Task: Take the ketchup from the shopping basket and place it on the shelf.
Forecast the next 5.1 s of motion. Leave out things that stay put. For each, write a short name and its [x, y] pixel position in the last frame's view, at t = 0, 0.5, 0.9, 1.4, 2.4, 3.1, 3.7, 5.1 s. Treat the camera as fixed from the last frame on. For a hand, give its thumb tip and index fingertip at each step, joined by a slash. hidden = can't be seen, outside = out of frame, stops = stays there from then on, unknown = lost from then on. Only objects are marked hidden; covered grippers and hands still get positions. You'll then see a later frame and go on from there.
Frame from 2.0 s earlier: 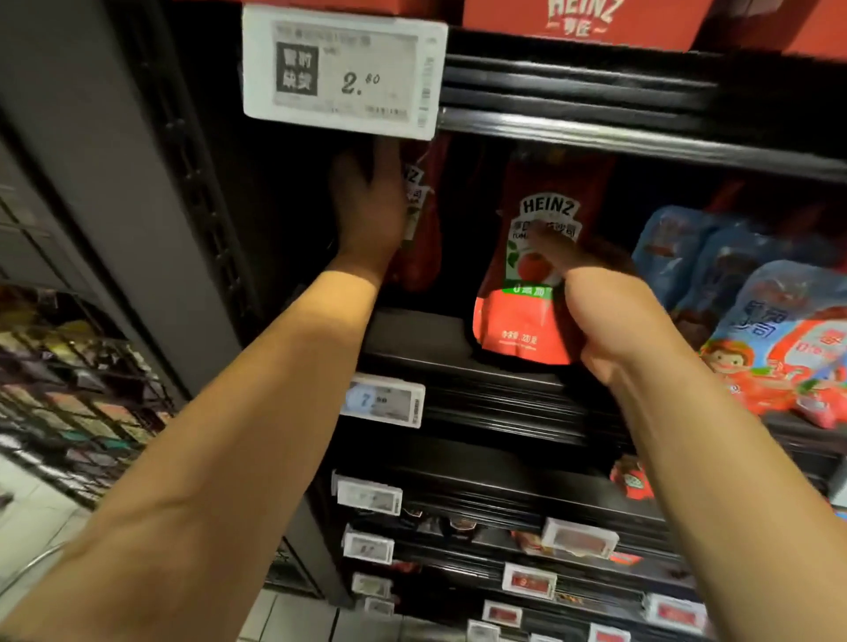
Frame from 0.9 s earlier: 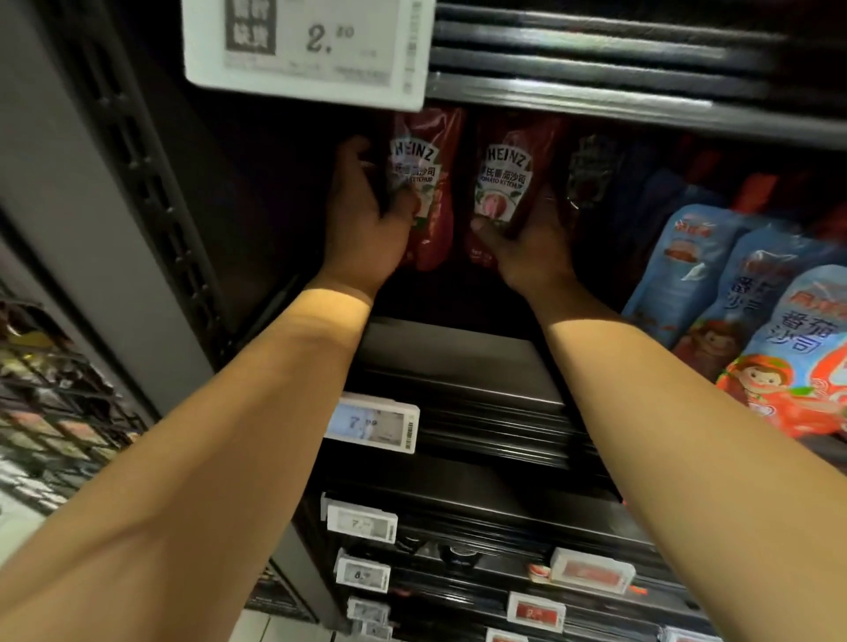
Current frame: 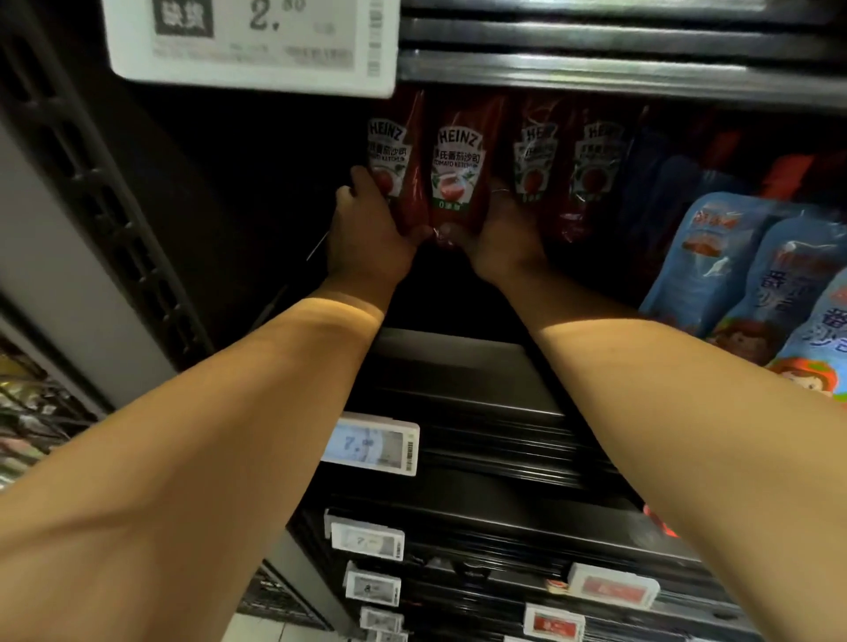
left hand: [430, 228]/[366, 175] [415, 225]/[368, 184] [388, 241]/[369, 209] [404, 274]/[407, 259] outside outside outside outside
right hand: [445, 224]/[475, 180] [439, 244]/[467, 203] [499, 259]/[496, 239] [607, 354]/[611, 335] outside outside outside outside

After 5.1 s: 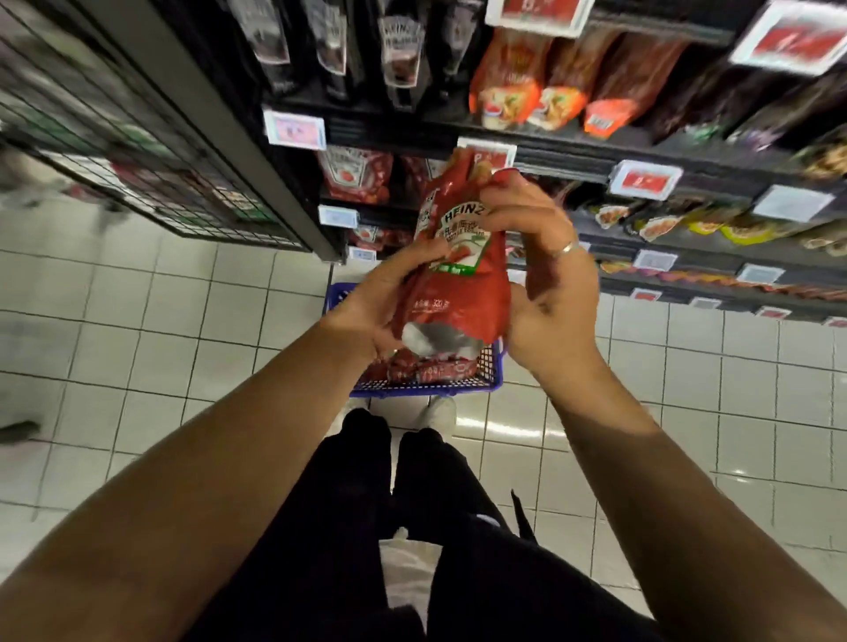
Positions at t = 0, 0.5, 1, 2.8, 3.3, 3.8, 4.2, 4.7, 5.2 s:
red Heinz ketchup pouch: [434, 205] outside hidden hidden hidden hidden hidden hidden hidden
red Heinz ketchup pouch: [462, 271] [632, 26] hidden hidden hidden hidden hidden hidden hidden
left hand: [467, 258]/[480, 260] outside unknown
right hand: [493, 279]/[480, 228] [565, 102]/[566, 8] unknown

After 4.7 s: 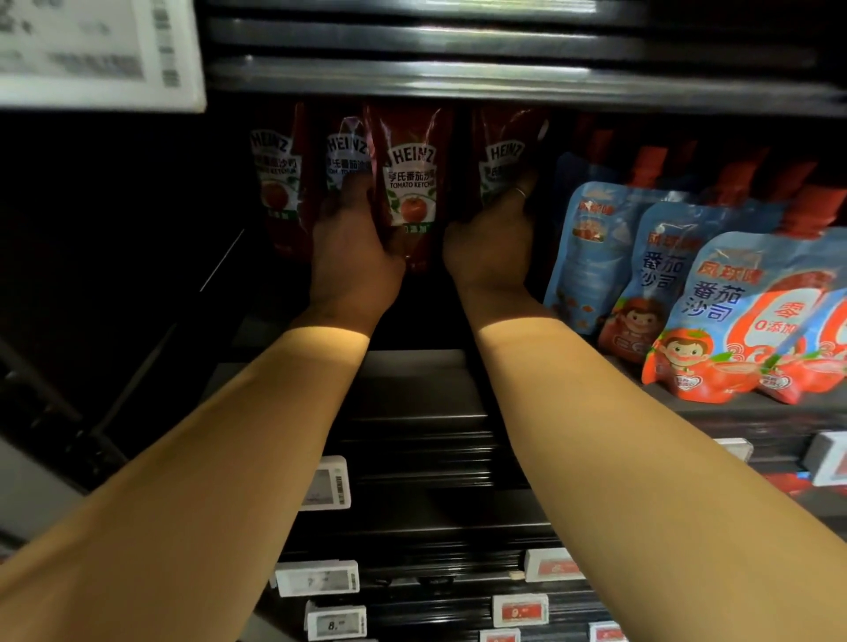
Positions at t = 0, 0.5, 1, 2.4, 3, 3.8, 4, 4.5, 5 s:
red Heinz ketchup pouch: [410, 183] [426, 179] [427, 175] [428, 186] stops
red Heinz ketchup pouch: [504, 161] [500, 165] [500, 161] [490, 178] [476, 194] hidden hidden hidden hidden
left hand: [401, 232]/[372, 178] [415, 244]/[390, 191] [425, 234]/[395, 198] [351, 245]/[281, 204] [331, 301]/[331, 289] outside outside outside outside
right hand: [452, 218]/[538, 167] [451, 198]/[535, 161] [435, 203]/[531, 169] [418, 258]/[514, 195] [516, 342]/[512, 334] outside outside outside outside

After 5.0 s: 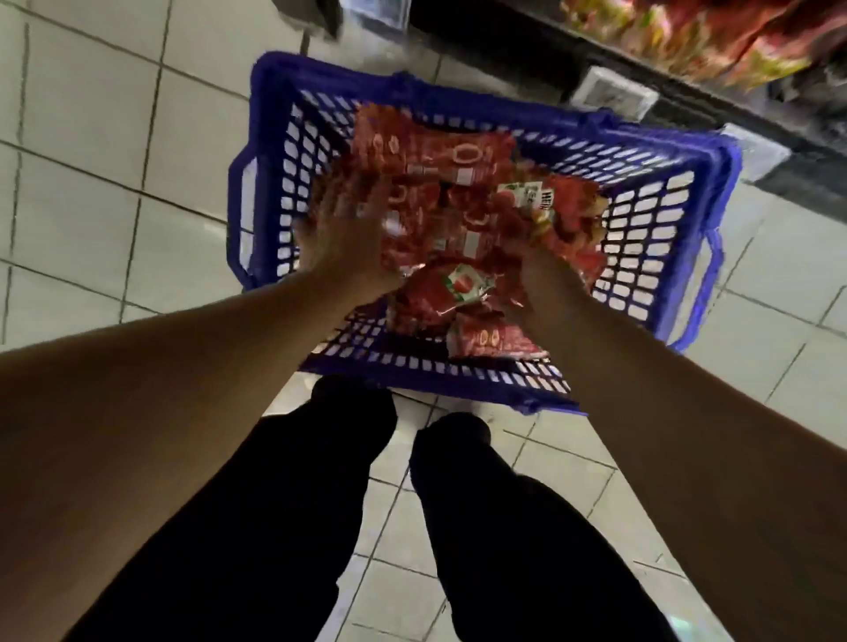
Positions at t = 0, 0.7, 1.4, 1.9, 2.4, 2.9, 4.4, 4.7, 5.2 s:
left hand: [415, 266]/[382, 169] [403, 231]/[389, 188] unknown
right hand: [493, 247]/[489, 254] [463, 220]/[481, 223] unknown

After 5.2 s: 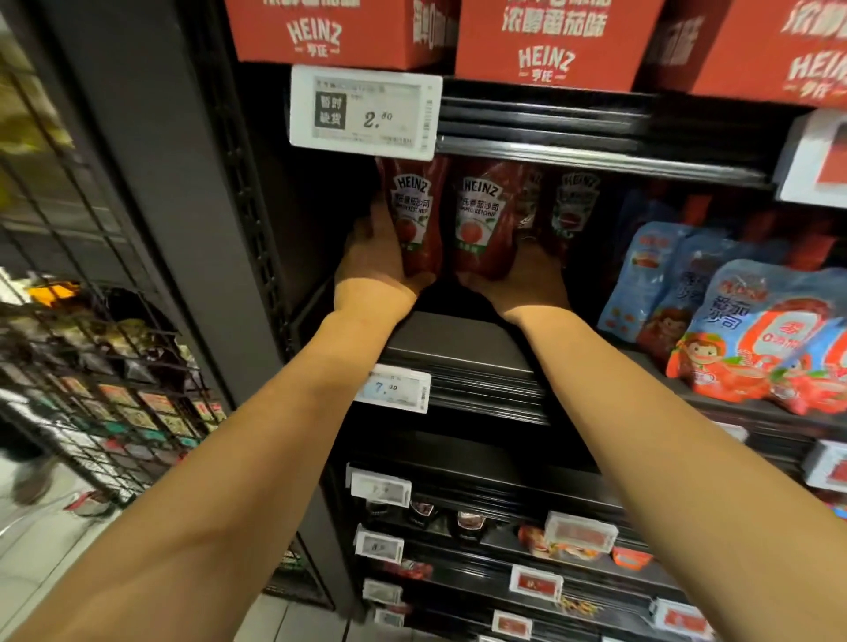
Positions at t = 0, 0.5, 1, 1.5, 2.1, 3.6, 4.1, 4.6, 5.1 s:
red Heinz ketchup pouch: [413, 214] [406, 204] [405, 202] [399, 201] stops
red Heinz ketchup pouch: [483, 218] [453, 210] [451, 210] [450, 195] stops
left hand: [432, 276]/[378, 194] [416, 256]/[387, 213] [411, 258]/[381, 215] [409, 248]/[395, 225] [393, 350]/[403, 336] outside outside outside outside
right hand: [460, 275]/[489, 243] [467, 256]/[477, 239] [460, 259]/[480, 253] [524, 278]/[531, 273] [638, 450]/[644, 433] outside outside outside outside

